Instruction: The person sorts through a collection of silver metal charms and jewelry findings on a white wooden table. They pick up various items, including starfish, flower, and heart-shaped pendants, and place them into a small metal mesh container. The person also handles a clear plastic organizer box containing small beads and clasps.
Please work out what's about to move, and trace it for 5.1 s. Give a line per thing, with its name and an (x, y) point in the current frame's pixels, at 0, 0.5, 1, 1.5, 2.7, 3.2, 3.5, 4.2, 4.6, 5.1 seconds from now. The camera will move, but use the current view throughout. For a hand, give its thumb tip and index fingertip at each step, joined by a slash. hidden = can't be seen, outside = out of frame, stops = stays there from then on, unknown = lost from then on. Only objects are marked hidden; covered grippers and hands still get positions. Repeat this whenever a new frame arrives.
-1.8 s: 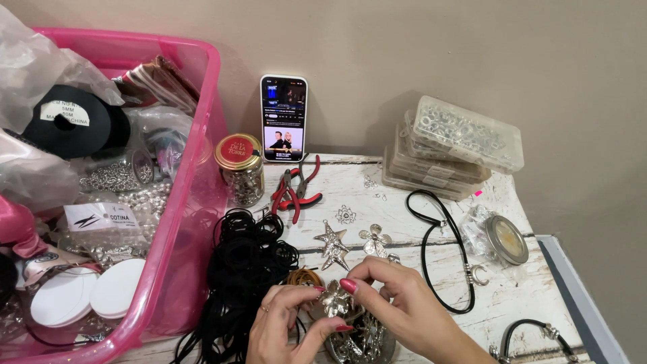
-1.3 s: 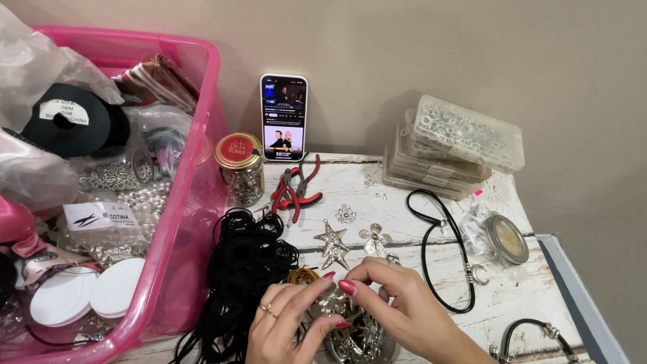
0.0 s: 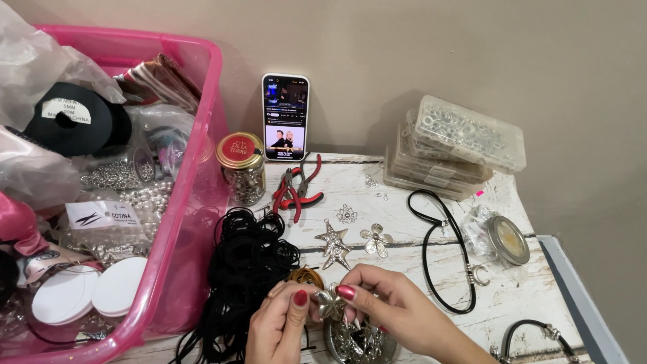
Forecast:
small silver flower charm: (329, 302) (326, 287) (375, 240) (367, 265) stops
silver sun charm: hidden hidden hidden hidden hidden hidden hidden (358, 309) (343, 301) (331, 300)
left hand: (301, 294)/(324, 301) (318, 294)/(326, 311) (371, 346)/(353, 290) outside/(356, 289) (341, 363)/(356, 294) outside/(356, 295) outside/(358, 299) (364, 337)/(353, 311) (344, 310)/(328, 305) (325, 295)/(319, 297)
right hand: (343, 289)/(341, 303) (350, 299)/(340, 296) (388, 243)/(387, 247) (376, 264)/(386, 278) (383, 334)/(368, 320) (382, 337)/(378, 318) (370, 331)/(376, 336) (363, 294)/(368, 307) (358, 291)/(358, 298) (345, 306)/(350, 306)

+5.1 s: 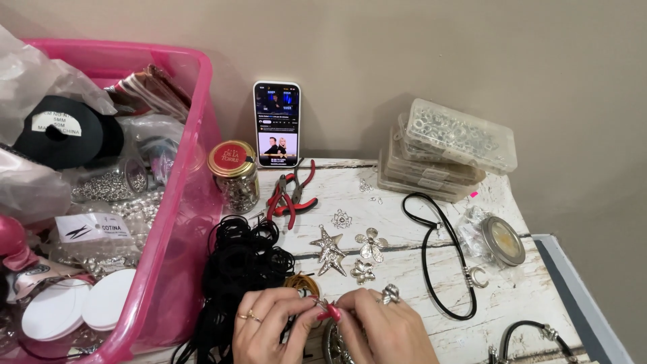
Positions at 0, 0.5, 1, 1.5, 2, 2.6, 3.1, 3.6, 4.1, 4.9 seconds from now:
silver sun charm: (326, 306) (325, 301) (320, 303) (322, 303) (335, 297) stops
left hand: (318, 302)/(312, 304) (315, 305)/(312, 303) (309, 299)/(304, 300) (297, 311)/(310, 310) (332, 314)/(328, 291) (330, 311)/(325, 289) (329, 306)/(324, 287) (330, 307)/(325, 291) (329, 306)/(324, 289) (329, 308)/(324, 276)
right hand: (340, 312)/(345, 312) (338, 302)/(335, 307) (337, 311)/(336, 308) (336, 303)/(329, 308) (341, 291)/(337, 302) (343, 302)/(341, 306) (343, 301)/(337, 305) (344, 308)/(348, 310) (343, 302)/(337, 310) (344, 304)/(342, 313)

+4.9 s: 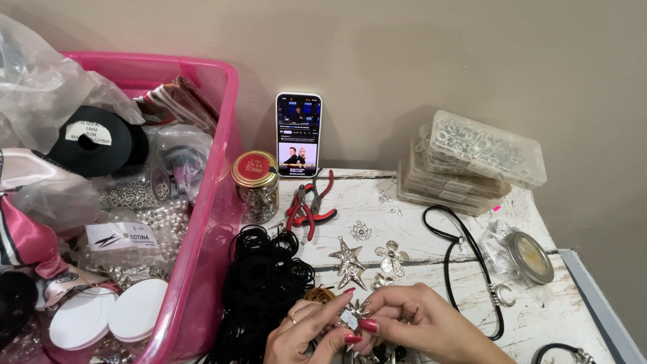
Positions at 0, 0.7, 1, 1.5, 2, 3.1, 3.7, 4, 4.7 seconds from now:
silver sun charm: (356, 313) (355, 312) (357, 316) (356, 314) (355, 316) (350, 323) (397, 299) (398, 297) (401, 291)
left hand: (352, 326)/(348, 292) (349, 324)/(348, 293) (355, 329)/(348, 301) (353, 325)/(347, 296) (354, 327)/(352, 298) (341, 326)/(339, 332) (353, 351)/(352, 355) (333, 325)/(322, 333) (304, 314)/(332, 321)
right hand: (368, 322)/(366, 332) (365, 321)/(363, 331) (360, 329)/(370, 335) (364, 325)/(364, 334) (357, 325)/(362, 333) (361, 327)/(368, 345) (405, 287)/(406, 316) (408, 286)/(404, 308) (412, 281)/(408, 306)

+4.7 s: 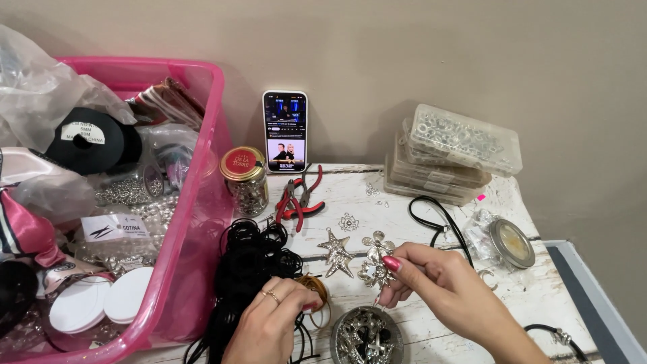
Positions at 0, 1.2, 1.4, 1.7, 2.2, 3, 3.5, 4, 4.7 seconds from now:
silver sun charm: (380, 273) (348, 322) (338, 303) (334, 299) (334, 313) (339, 317) (342, 318) (341, 315) (329, 296)
left hand: (290, 297)/(315, 303) (329, 318)/(342, 315) (355, 338)/(336, 283) (319, 307)/(332, 295) (330, 317)/(334, 316) (328, 319)/(338, 319) (329, 319)/(344, 318) (330, 318)/(342, 313) (324, 310)/(319, 294)
right hand: (390, 262)/(387, 287) (345, 300)/(350, 326) (344, 298)/(337, 310) (343, 303)/(345, 299) (345, 312)/(342, 298) (349, 308)/(349, 310) (351, 318)/(349, 315) (350, 311)/(354, 315) (402, 274)/(426, 287)

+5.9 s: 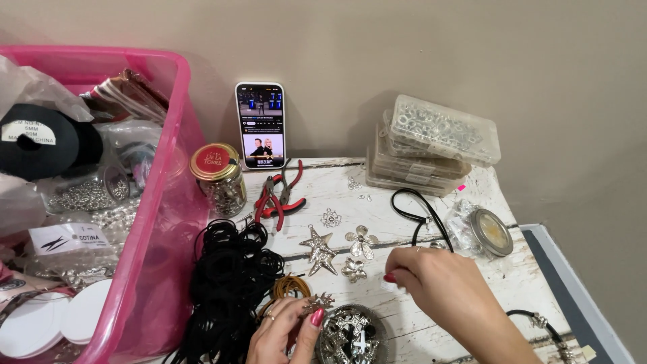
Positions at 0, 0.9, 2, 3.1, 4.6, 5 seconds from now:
left hand: (316, 317)/(310, 303) (313, 314)/(320, 321) (311, 313)/(321, 331) (310, 314)/(316, 337) (313, 310)/(321, 336) (303, 306)/(311, 325)
right hand: (397, 270)/(395, 284) (328, 306)/(327, 313) (333, 311)/(325, 317) (324, 306)/(323, 314) (342, 279)/(326, 280) (404, 245)/(391, 247)

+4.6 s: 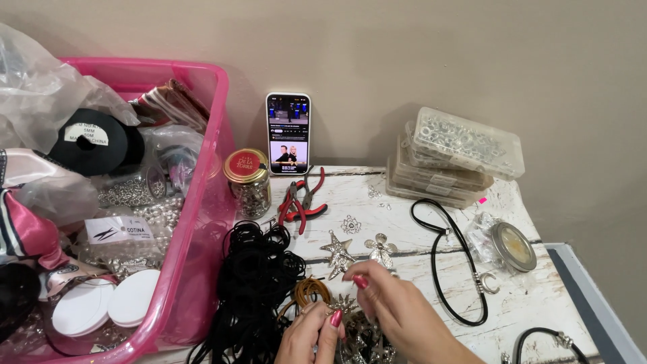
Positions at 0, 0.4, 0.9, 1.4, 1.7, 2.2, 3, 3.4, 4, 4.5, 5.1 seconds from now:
silver sun charm: (344, 305) (335, 299) (341, 301) (390, 241) (377, 219) (369, 223) stops
silver heart pendant: hidden hidden hidden hidden hidden hidden hidden hidden hidden (376, 320) (393, 273)
left hand: (333, 312)/(340, 338) (324, 308)/(331, 327) (334, 311)/(344, 330) (336, 311)/(348, 312) (332, 308)/(342, 311) (331, 309)/(342, 309) (346, 322)/(355, 311) (351, 331)/(365, 314) (342, 327)/(362, 310) (348, 326)/(358, 314) (344, 333)/(358, 326)
right hand: (363, 283)/(347, 283) (425, 253)/(411, 255) (406, 273)/(390, 264) (404, 238)/(390, 231) (379, 217)/(378, 213) (377, 258)/(374, 256) (403, 333)/(392, 338) outside/(383, 358) (391, 351)/(377, 315) (389, 314)/(389, 317) (400, 274)/(390, 280)

